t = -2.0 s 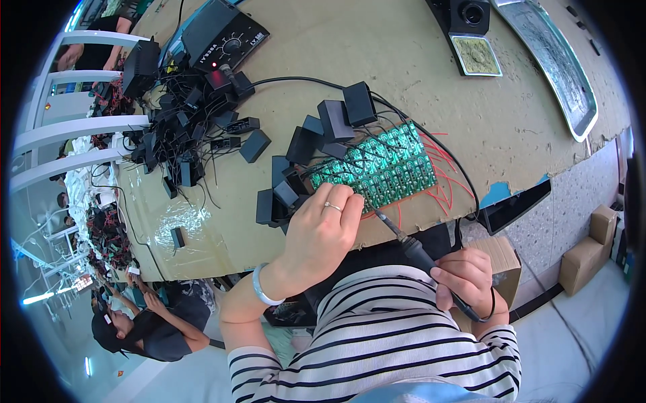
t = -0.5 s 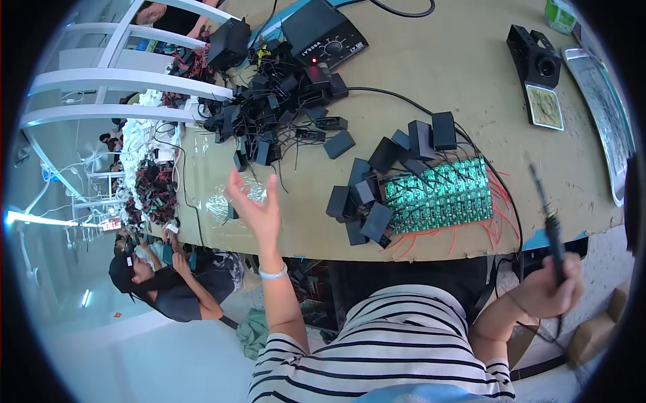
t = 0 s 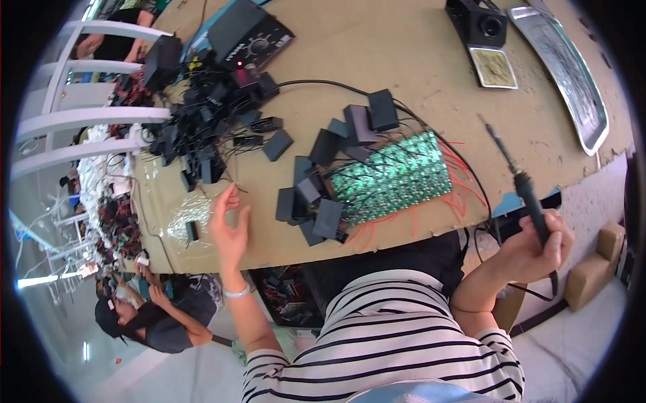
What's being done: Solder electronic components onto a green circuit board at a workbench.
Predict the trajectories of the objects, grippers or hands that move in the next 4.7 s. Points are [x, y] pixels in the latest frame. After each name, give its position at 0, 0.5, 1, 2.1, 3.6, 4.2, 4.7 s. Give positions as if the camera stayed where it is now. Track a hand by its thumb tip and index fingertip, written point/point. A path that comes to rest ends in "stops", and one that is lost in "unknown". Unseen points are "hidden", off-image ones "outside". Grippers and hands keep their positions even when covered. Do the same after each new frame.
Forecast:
soldering iron: [528, 196] [492, 233] [455, 241] [431, 248] [450, 261] [447, 261] [440, 259]
small black box with wires: [209, 169] hidden hidden hidden [319, 190] [323, 198] [323, 198]
left hand: [246, 205]/[231, 184] [219, 183]/[220, 182] [369, 196]/[377, 187] [371, 197]/[374, 190] [366, 222]/[381, 208] [371, 216]/[390, 198] [378, 213]/[385, 202]
right hand: [557, 241]/[545, 217] [518, 257]/[512, 249] [476, 255]/[474, 250] [443, 272]/[440, 262] [465, 286]/[465, 276] [460, 282]/[461, 275] [452, 281]/[455, 270]

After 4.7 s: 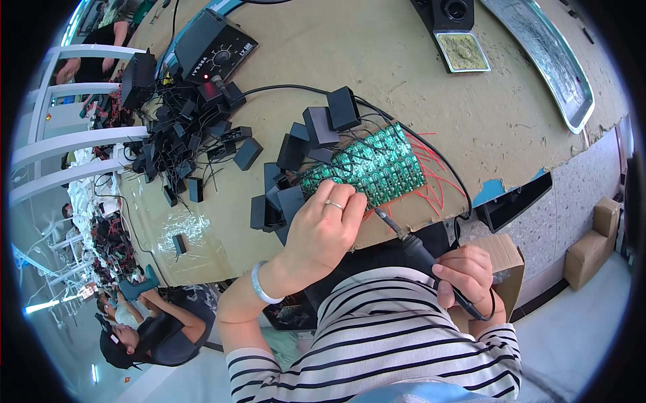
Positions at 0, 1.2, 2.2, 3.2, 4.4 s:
soldering iron: [420, 255] [450, 251] [448, 243] [438, 241] [414, 240]
left hand: [351, 213]/[357, 201] [349, 208]/[355, 200] [224, 199]/[218, 194] [281, 205]/[298, 179] [349, 187]/[349, 184]
right hand: [435, 276]/[436, 265] [473, 286]/[470, 271] [474, 277]/[470, 262] [466, 270]/[461, 257] [428, 268]/[427, 253]

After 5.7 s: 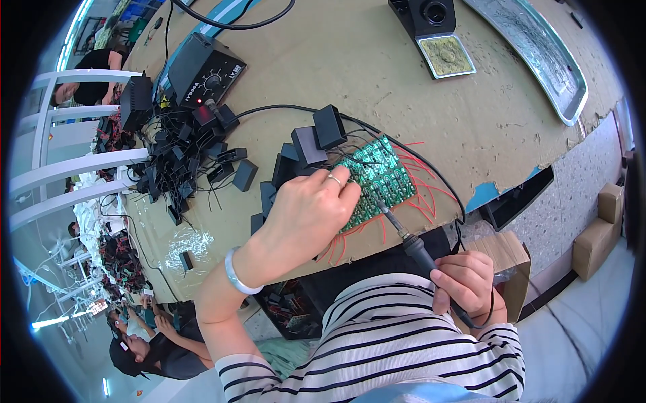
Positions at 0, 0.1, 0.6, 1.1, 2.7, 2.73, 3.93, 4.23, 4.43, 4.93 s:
soldering iron: [420, 255] [422, 254] [420, 240] [425, 249] [418, 259] [418, 259] [430, 255] [450, 245] [442, 237] [432, 244]
small black box with wires: [186, 261] [186, 261] [186, 261] [186, 261] [186, 261] [186, 261] [186, 261] [186, 261] [186, 261] [229, 258]
left hand: [339, 204]/[338, 198] [336, 203]/[333, 196] [336, 211]/[353, 201] [337, 220]/[348, 203] [343, 215]/[350, 205] [343, 215]/[351, 205] [336, 218]/[345, 202] [192, 230]/[174, 222] [182, 264]/[174, 264] [224, 236]/[208, 233]
right hand: [431, 290]/[433, 270] [430, 290]/[434, 268] [432, 262]/[434, 255] [445, 270]/[441, 262] [434, 284]/[432, 272] [434, 284]/[432, 273] [445, 283]/[444, 272] [470, 276]/[466, 259] [465, 267]/[461, 252] [456, 275]/[453, 259]

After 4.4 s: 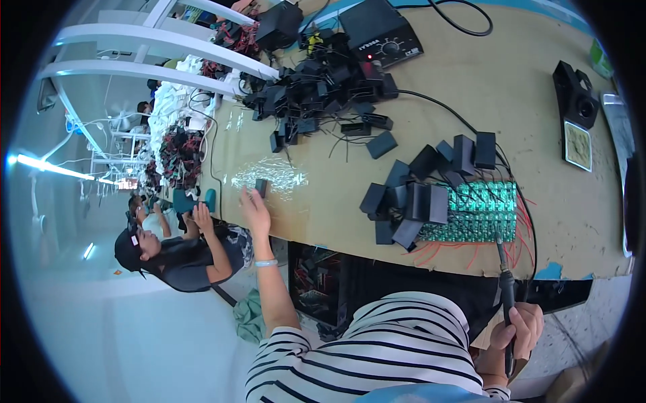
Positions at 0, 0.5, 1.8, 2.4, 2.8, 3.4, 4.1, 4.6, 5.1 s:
soldering iron: [508, 290] [501, 291] [495, 281] [488, 288] [501, 293] [499, 298] [497, 300] [492, 296] [487, 304]
small black box with wires: [260, 187] [312, 209] hidden hidden hidden hidden [436, 180] stops
left hand: [251, 189]/[242, 185] [315, 187]/[301, 176] [464, 209]/[470, 205] [465, 219]/[468, 212] [464, 218]/[468, 211] [445, 223]/[466, 213] [460, 235]/[482, 219] [459, 234]/[468, 227] [464, 237]/[468, 231]
right hand: [511, 324]/[514, 310] [504, 326]/[508, 312] [491, 307]/[501, 297] [476, 322]/[489, 305] [483, 328]/[501, 311] [489, 333]/[500, 318] [498, 327]/[502, 317] [492, 323]/[498, 313] [476, 337]/[484, 325]

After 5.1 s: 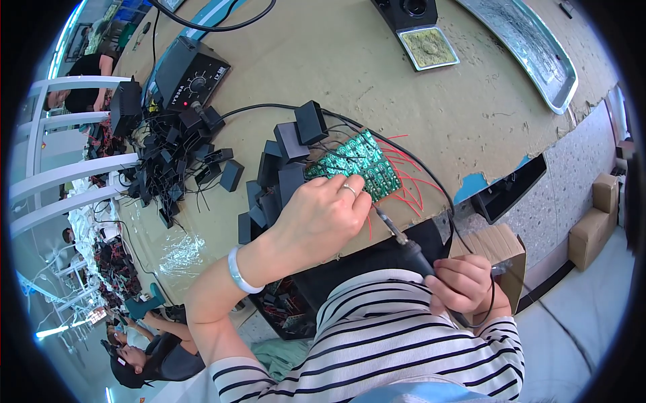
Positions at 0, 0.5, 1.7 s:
soldering iron: [418, 258] [438, 249] [439, 245]
small black box with wires: [291, 180] [288, 182] [305, 183]
left hand: [350, 213]/[348, 206] [345, 211]/[346, 205] [239, 209]/[197, 177]
right hand: [427, 293]/[428, 278] [452, 281]/[451, 268] [458, 271]/[454, 257]

